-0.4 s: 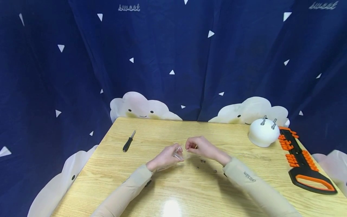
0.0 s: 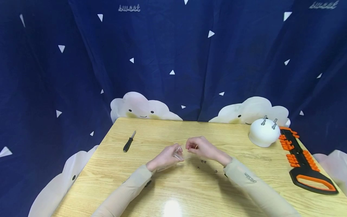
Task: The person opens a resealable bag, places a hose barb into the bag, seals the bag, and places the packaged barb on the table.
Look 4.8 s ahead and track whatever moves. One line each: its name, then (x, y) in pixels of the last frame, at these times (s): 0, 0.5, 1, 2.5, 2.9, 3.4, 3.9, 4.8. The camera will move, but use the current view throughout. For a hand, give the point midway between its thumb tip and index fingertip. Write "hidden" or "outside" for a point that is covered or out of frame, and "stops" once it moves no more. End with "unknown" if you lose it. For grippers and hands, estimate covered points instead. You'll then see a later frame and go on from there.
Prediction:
small metal nut: (200, 156) (200, 156) (200, 156) (200, 154) (196, 148) (188, 150) hidden hidden
right hand: (189, 150) (199, 150) (204, 154) (202, 153) (197, 148) (190, 150) (201, 152) (207, 162)

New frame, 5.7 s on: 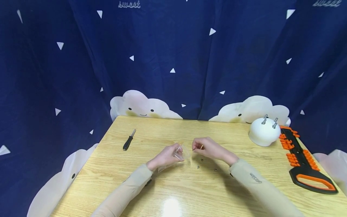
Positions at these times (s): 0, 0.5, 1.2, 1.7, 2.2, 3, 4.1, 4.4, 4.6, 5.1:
small metal nut: (202, 160) (202, 160) (202, 160) (201, 160) (199, 160) (188, 152) hidden hidden hidden hidden
small metal nut: (216, 170) (216, 170) (216, 170) (216, 170) (216, 170) (216, 170) (216, 170) (215, 170) (214, 169) (201, 155)
right hand: (195, 150) (192, 149) (204, 159) (203, 160) (201, 159) (190, 152) (216, 169) (217, 170) (215, 168) (202, 155)

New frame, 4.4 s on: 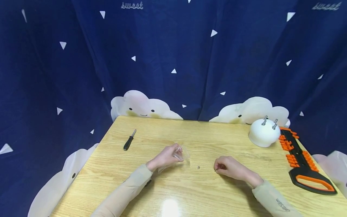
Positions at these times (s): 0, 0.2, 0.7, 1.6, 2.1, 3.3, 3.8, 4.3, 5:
small metal nut: (215, 171) (214, 169) (202, 155) hidden hidden hidden hidden hidden hidden
small metal nut: (198, 168) (198, 168) (198, 168) (198, 168) (198, 168) (189, 152) hidden hidden hidden
right hand: (217, 170) (216, 168) (203, 155) (197, 154) (200, 167) (190, 151) (192, 152) (191, 156) (192, 155)

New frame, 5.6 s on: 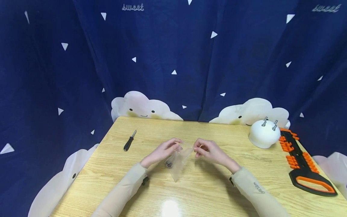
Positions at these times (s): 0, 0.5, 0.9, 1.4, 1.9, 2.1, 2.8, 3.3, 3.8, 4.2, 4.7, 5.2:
clear resealable plastic bag: (178, 162) (179, 162) (178, 164) (183, 161) (187, 157) stops
right hand: (196, 150) (196, 151) (193, 155) (197, 148) (201, 143) (201, 144) (198, 144) (194, 144) (191, 144) (193, 145) (197, 145) (199, 145)

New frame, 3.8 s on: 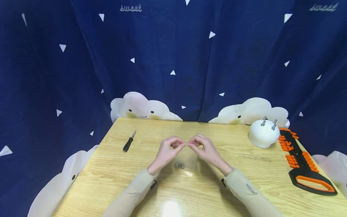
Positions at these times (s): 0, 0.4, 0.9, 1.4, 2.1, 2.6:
left hand: (187, 144) (185, 144) (181, 144) (180, 144) (178, 142) (177, 141)
right hand: (190, 145) (192, 145) (196, 146) (198, 145) (193, 162) (196, 153)

